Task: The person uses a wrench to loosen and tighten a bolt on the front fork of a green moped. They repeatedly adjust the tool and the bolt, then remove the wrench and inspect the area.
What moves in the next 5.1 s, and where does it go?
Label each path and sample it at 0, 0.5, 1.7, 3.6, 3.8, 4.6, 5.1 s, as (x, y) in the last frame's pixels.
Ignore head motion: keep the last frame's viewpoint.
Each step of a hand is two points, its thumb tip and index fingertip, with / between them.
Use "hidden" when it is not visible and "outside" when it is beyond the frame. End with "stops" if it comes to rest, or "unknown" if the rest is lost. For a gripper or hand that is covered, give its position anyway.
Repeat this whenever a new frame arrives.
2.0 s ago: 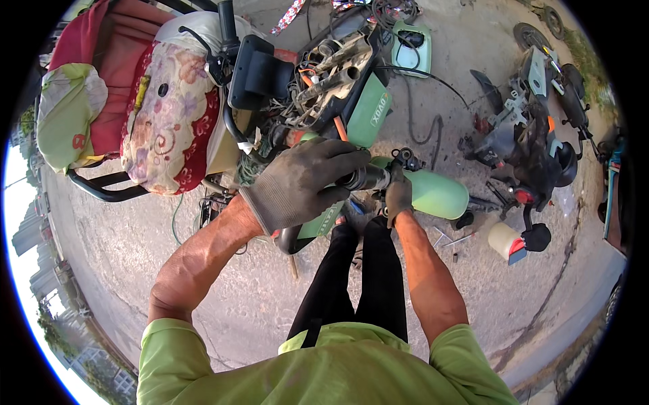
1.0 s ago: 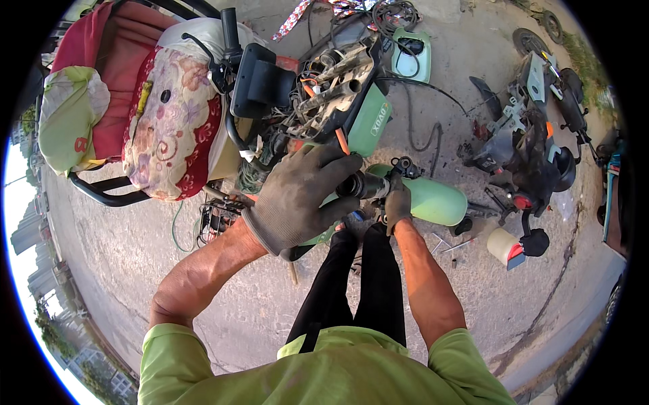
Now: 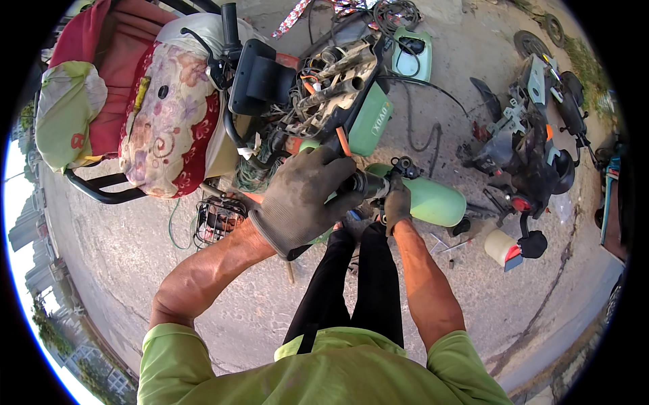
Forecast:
left hand: (346, 199)/(356, 166) (353, 205)/(360, 162) (347, 201)/(361, 169) (354, 199)/(351, 167) (349, 203)/(360, 169) (360, 195)/(347, 158) (362, 194)/(346, 169)

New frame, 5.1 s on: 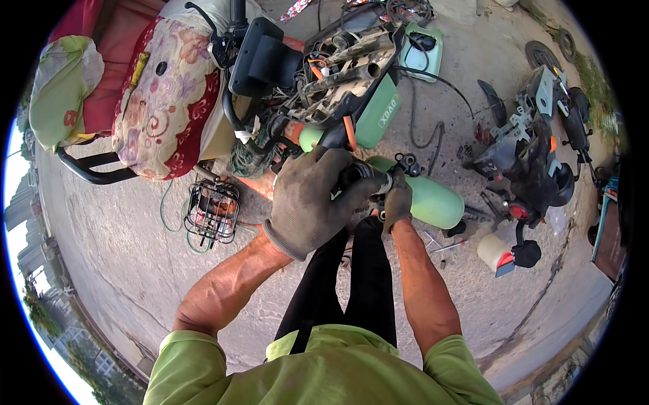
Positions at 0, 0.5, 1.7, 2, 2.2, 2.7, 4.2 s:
left hand: (366, 189)/(351, 161) (358, 192)/(355, 159) (367, 187)/(355, 158) (357, 194)/(361, 160) (355, 198)/(363, 162) (363, 192)/(361, 159) (354, 182)/(352, 157)

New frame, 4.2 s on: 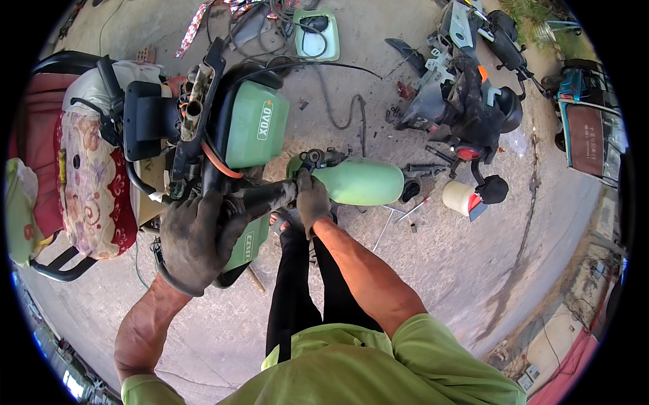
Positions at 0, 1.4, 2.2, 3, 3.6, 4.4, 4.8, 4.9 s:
left hand: (236, 217)/(222, 196) (244, 233)/(240, 204) (246, 229)/(238, 202) (244, 214)/(226, 199) (243, 219)/(221, 199) (241, 225)/(221, 198) (243, 223)/(232, 200) (240, 229)/(237, 203)

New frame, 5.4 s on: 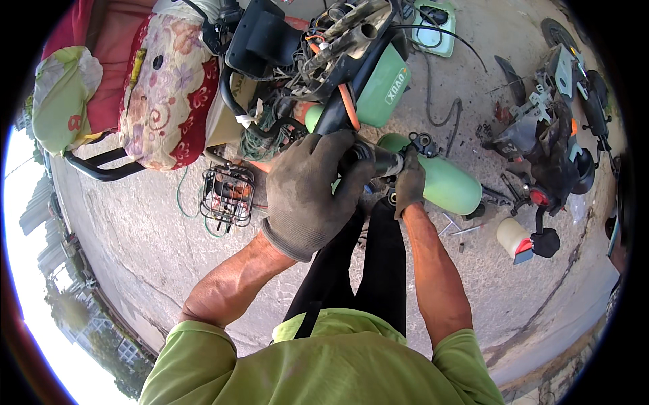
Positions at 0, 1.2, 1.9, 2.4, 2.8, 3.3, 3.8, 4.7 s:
black threaded steering nut: (351, 162) hidden hidden (380, 150) (375, 154) (374, 157) (363, 162) hidden
front fork with green fender: (433, 178) (449, 182) (451, 187) (453, 192) (447, 183) (453, 190) (442, 180) (427, 175)
left hand: (360, 169)/(348, 138) (379, 172)/(363, 149) (387, 176)/(364, 140) (396, 143)/(378, 122) (388, 146)/(388, 123) (400, 156)/(373, 115) (384, 153)/(386, 136) (339, 142)/(346, 121)
right hand: (407, 149)/(400, 153) (417, 148)/(404, 142) (415, 148)/(411, 141) (406, 151)/(401, 145) (406, 148)/(400, 143) (412, 153)/(406, 150) (405, 151)/(396, 148) (457, 175)/(467, 164)

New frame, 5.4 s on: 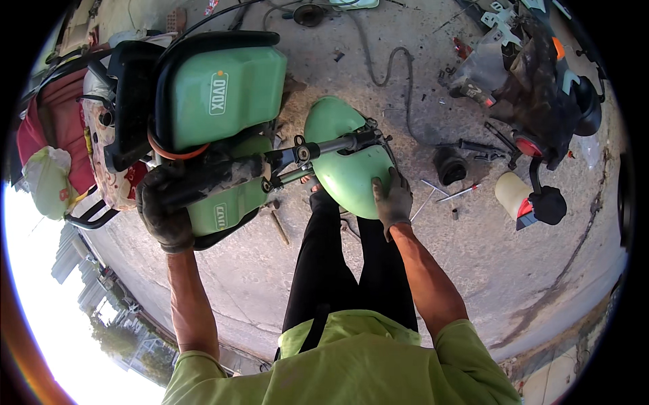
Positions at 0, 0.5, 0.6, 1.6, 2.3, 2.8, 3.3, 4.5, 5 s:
left hand: (146, 190)/(163, 173) (147, 189)/(163, 170) (150, 189)/(166, 169) (147, 182)/(174, 161) (160, 196)/(177, 172) (172, 213)/(152, 191) (168, 196)/(160, 187) (168, 188)/(164, 184) (172, 194)/(168, 185)
right hand: (371, 182)/(392, 168) (342, 209)/(359, 171) (344, 206)/(358, 166) (354, 174)/(352, 133) (292, 152)/(289, 137) (305, 140)/(306, 132) (303, 146)/(305, 130) (304, 135)/(303, 126) (308, 133)/(308, 130)

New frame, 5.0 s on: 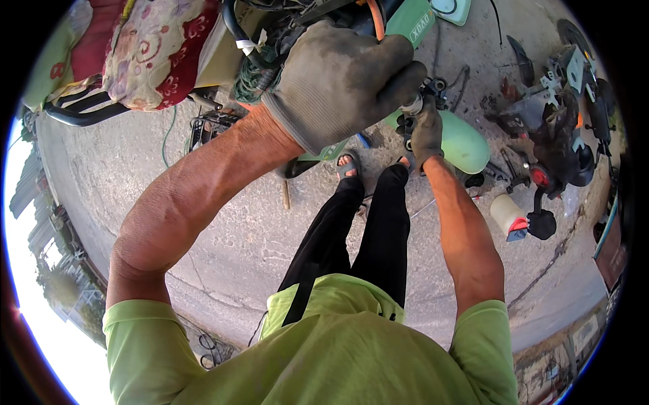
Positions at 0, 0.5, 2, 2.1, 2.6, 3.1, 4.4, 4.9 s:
front fork with green fender: (452, 137) (459, 137) (423, 139) (424, 134) (440, 123) (422, 144) (455, 139) (455, 139)
large adjustable wrench: (367, 221) (367, 221) (367, 221) (367, 221) (367, 222) (337, 231) (365, 193) (349, 195)
left hand: (412, 77)/(396, 64) (390, 105)/(379, 60) (371, 230)/(372, 232) (374, 227)/(373, 229) (370, 217)/(366, 219) (334, 219)/(343, 220) (372, 137)/(406, 158) (378, 125)/(393, 152)
right hand: (425, 100)/(413, 97) (430, 104)/(424, 95) (439, 75)/(430, 86) (438, 72)/(429, 79) (451, 82)/(441, 76) (455, 87)/(437, 96) (436, 105)/(419, 103) (437, 106)/(423, 100)

